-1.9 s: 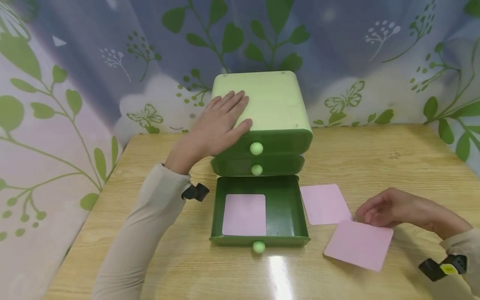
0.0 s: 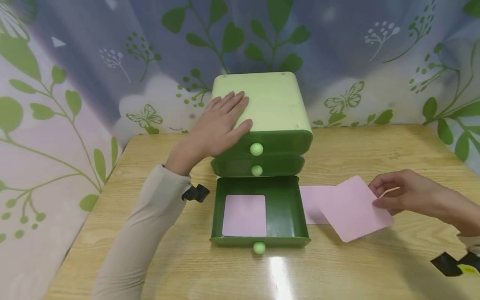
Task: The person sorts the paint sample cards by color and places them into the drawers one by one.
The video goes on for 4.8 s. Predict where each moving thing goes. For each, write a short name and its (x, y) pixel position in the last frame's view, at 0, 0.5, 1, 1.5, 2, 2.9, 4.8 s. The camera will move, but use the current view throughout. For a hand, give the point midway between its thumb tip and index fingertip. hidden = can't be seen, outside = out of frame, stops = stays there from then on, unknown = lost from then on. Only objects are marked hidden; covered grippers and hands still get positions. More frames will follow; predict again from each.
pink paint sample card: (354, 209) (329, 206) (298, 206) (274, 208) (268, 218) stops
pink paint sample card: (317, 203) (317, 203) (317, 203) (317, 203) (317, 203) (324, 202) (337, 183)
right hand: (363, 199) (339, 196) (310, 197) (289, 195) (310, 193) (316, 197) (351, 182)

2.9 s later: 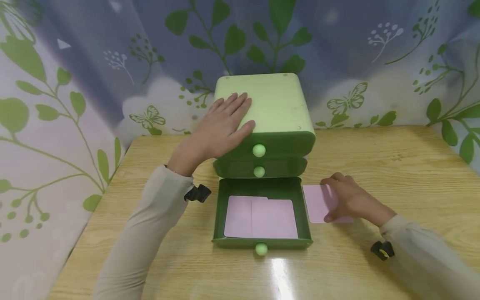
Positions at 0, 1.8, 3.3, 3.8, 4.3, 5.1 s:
pink paint sample card: (327, 203) (340, 185) (290, 208) (267, 209) (263, 213) (263, 213)
right hand: (319, 199) (354, 183) (304, 195) (287, 202) (279, 244) (262, 242)

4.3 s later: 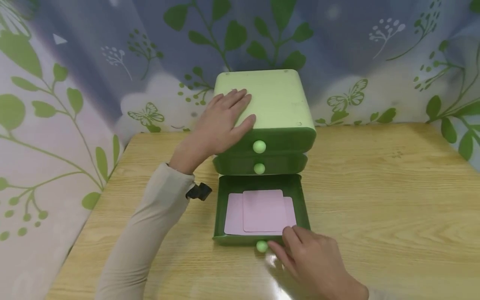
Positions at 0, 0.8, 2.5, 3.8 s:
green plastic drawer with round knob: (262, 213) (260, 210) (259, 181) hidden
right hand: (279, 241) (262, 239) (258, 184) unknown

